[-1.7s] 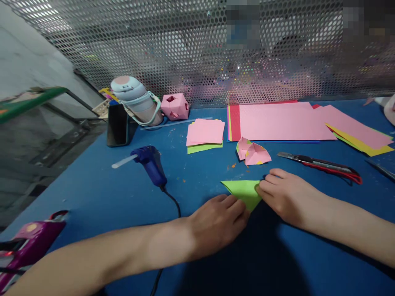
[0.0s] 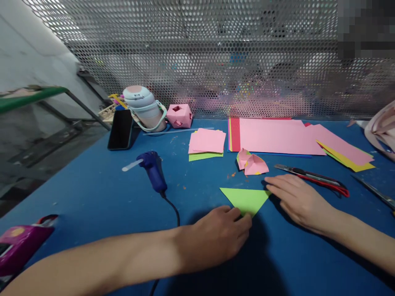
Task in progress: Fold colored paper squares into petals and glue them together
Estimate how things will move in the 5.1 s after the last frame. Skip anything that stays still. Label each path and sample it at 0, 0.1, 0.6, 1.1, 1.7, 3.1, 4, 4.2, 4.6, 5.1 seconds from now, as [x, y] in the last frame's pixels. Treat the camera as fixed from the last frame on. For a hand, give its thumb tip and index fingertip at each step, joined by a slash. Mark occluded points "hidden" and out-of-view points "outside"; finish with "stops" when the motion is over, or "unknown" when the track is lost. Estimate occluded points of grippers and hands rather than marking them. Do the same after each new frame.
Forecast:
green folded paper square: [248, 200] [242, 199] [244, 201] [247, 203] [245, 198] [246, 194] [253, 222] [253, 223] [248, 224] [246, 220]
left hand: [242, 236]/[242, 234] [242, 236]/[242, 233] [240, 237]/[240, 237] [225, 188]/[237, 193] [216, 178]/[216, 189] [221, 165]/[220, 168] [245, 240]/[257, 211] [239, 236]/[257, 216] [236, 210]/[249, 213] [236, 203]/[247, 207]
right hand: [278, 201]/[264, 193] [268, 223]/[249, 202] [242, 239]/[221, 197] [260, 210]/[245, 190] [262, 187]/[256, 189] [261, 186]/[259, 192] [263, 183]/[257, 185] [260, 185]/[254, 181] [261, 182]/[255, 184] [262, 189]/[258, 186]

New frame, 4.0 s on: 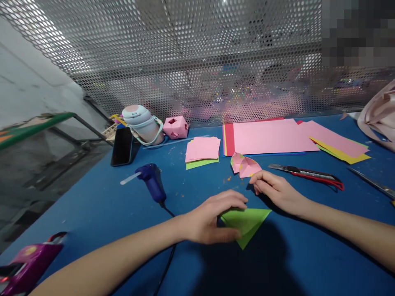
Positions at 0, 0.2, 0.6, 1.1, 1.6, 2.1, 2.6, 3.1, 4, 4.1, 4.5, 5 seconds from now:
green folded paper square: [248, 223] [249, 224] [244, 225] [241, 222] [223, 178] [242, 201] [241, 197] [240, 201] [244, 214] stops
left hand: [241, 241]/[251, 212] [237, 238]/[252, 217] [232, 213]/[244, 215] [231, 206]/[242, 209] [221, 180]/[222, 178] [232, 190]/[232, 188] [234, 189]/[235, 181] [235, 191]/[233, 187] [237, 197]/[245, 198] [239, 198]/[245, 202] [241, 199]/[241, 208] [240, 199]/[236, 209]
right hand: [257, 183]/[251, 186] [254, 186]/[248, 182] [254, 183]/[250, 186] [255, 190]/[251, 187] [254, 192]/[249, 185] [246, 191]/[249, 191] [246, 191]/[244, 187] [247, 188]/[246, 194] [246, 196]/[254, 198] [246, 197]/[253, 201] [245, 197]/[251, 204] [245, 196]/[250, 206]

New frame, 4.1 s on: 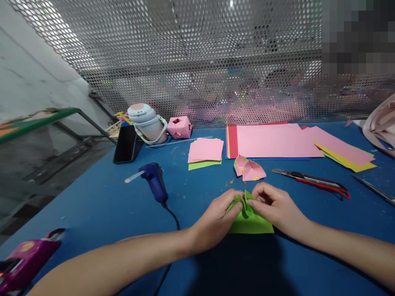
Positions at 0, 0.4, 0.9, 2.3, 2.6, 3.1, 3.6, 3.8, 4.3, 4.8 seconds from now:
green folded paper square: [247, 220] [248, 222] [247, 221] [247, 227] [246, 216] [245, 217] [247, 219] [249, 221] [247, 219] [246, 228]
left hand: [242, 202]/[248, 206] [244, 203]/[243, 212] [243, 203]/[239, 213] [241, 212]/[246, 214] [239, 204]/[246, 204] [234, 204]/[249, 203] [245, 212]/[250, 203] [249, 214]/[250, 207] [241, 207]/[250, 208] [240, 213]/[246, 214]
right hand: [249, 201]/[256, 205] [248, 201]/[254, 209] [249, 201]/[253, 211] [248, 206]/[249, 212] [252, 201]/[249, 205] [257, 204]/[245, 210] [255, 205]/[245, 211] [255, 207]/[245, 211] [252, 204]/[252, 211] [252, 210]/[247, 215]

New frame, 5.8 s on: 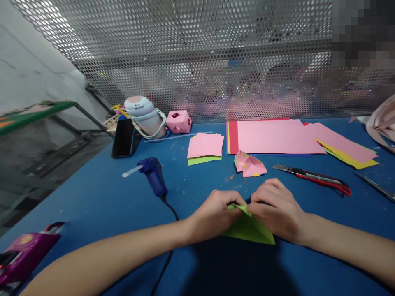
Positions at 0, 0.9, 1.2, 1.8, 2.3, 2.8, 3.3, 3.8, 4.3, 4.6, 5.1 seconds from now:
green folded paper square: [248, 226] [245, 213] [245, 211] [246, 210] [245, 212] [246, 217] [241, 208] [243, 215] [243, 219] [243, 210] [242, 211]
left hand: [239, 210]/[246, 214] [234, 203]/[248, 201] [232, 204]/[248, 198] [235, 207]/[248, 197] [242, 198]/[250, 200] [242, 205]/[247, 204] [240, 195]/[236, 198] [239, 199]/[244, 204] [241, 204]/[242, 204] [236, 202]/[246, 198] [236, 197]/[245, 190]
right hand: [255, 205]/[248, 211] [247, 200]/[248, 202] [248, 198]/[250, 202] [249, 196]/[252, 202] [248, 199]/[251, 205] [248, 202]/[250, 209] [251, 193]/[247, 192] [249, 194]/[248, 201] [247, 200]/[248, 207] [250, 196]/[249, 203] [252, 196]/[251, 205]

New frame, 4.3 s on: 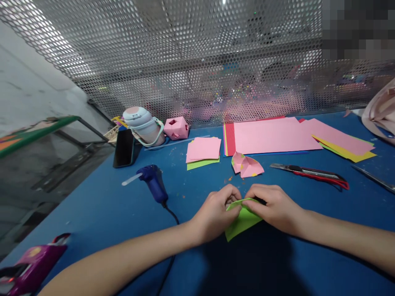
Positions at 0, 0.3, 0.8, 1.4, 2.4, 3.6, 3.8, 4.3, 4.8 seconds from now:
green folded paper square: [242, 220] [242, 211] [241, 211] [240, 220] [246, 211] [245, 214] [245, 215] [247, 218] [250, 230]
left hand: [239, 205]/[241, 205] [234, 203]/[245, 198] [234, 198]/[243, 191] [239, 203]/[245, 206] [240, 199]/[235, 195] [244, 201]/[244, 202] [246, 201]/[240, 205] [243, 201]/[240, 207] [240, 208]/[241, 213]
right hand: [245, 201]/[247, 207] [248, 196]/[248, 203] [249, 196]/[250, 205] [246, 203]/[242, 209] [254, 196]/[251, 202] [253, 204]/[250, 214] [253, 206]/[250, 216] [246, 200]/[250, 208] [244, 205]/[244, 211]

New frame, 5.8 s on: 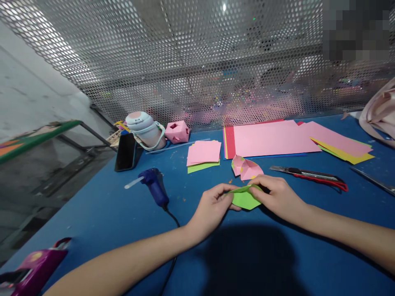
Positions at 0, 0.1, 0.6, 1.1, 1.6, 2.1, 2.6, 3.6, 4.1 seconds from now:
green folded paper square: [246, 198] [247, 202] [244, 205] [240, 207] [241, 208] [240, 208] [240, 208] [242, 210] [242, 212]
left hand: [237, 194]/[241, 193] [242, 199]/[243, 196] [242, 198]/[234, 202] [240, 196]/[240, 205] [240, 195]/[244, 202] [237, 198]/[240, 206] [239, 194]/[250, 192] stops
right hand: [251, 188]/[248, 193] [250, 190]/[246, 195] [250, 193]/[256, 197] [252, 205]/[245, 208] [249, 199]/[244, 204] [244, 203]/[246, 203] [243, 202]/[239, 198] [244, 202]/[240, 204] [245, 200]/[244, 209]

